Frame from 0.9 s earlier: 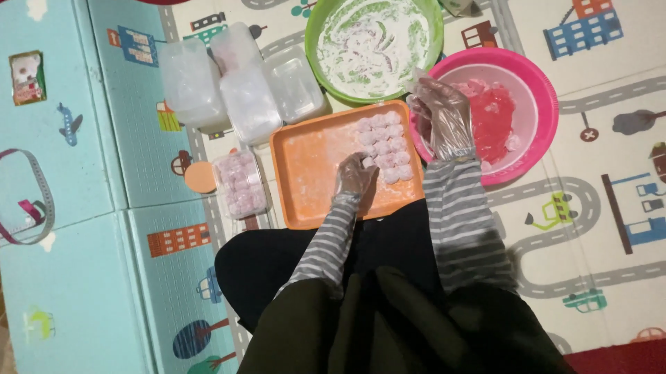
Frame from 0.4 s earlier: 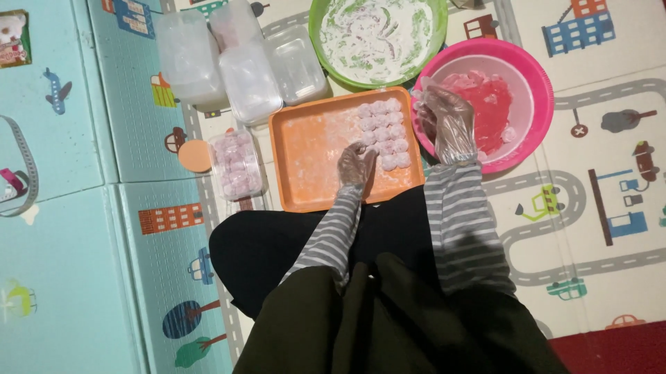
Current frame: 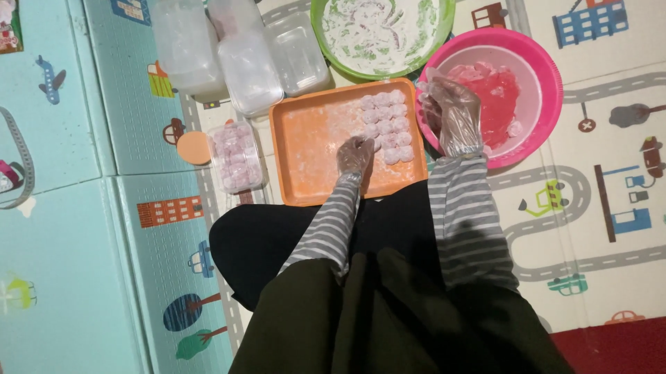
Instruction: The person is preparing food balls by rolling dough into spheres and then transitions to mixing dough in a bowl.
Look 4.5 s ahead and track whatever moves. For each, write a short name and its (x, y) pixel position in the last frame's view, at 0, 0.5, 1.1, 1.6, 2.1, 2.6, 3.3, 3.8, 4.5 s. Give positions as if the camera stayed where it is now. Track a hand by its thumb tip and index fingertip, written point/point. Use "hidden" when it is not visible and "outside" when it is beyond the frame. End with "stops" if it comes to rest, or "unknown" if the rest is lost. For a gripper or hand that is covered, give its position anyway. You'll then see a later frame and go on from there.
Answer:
left hand: (374, 144)/(363, 140) (379, 150)/(371, 141) (375, 158)/(371, 146) (382, 170)/(371, 162) (416, 162)/(407, 150) (462, 132)/(467, 101) (461, 129)/(456, 104) (463, 131)/(458, 105) (466, 122)/(462, 103)
right hand: (430, 86)/(434, 77) (430, 88)/(434, 80) (470, 89)/(476, 82) (458, 108)/(459, 103) (452, 112)/(454, 108) (463, 114)/(466, 109) (451, 110)/(457, 107) (471, 114)/(473, 109) (506, 111)/(511, 100)

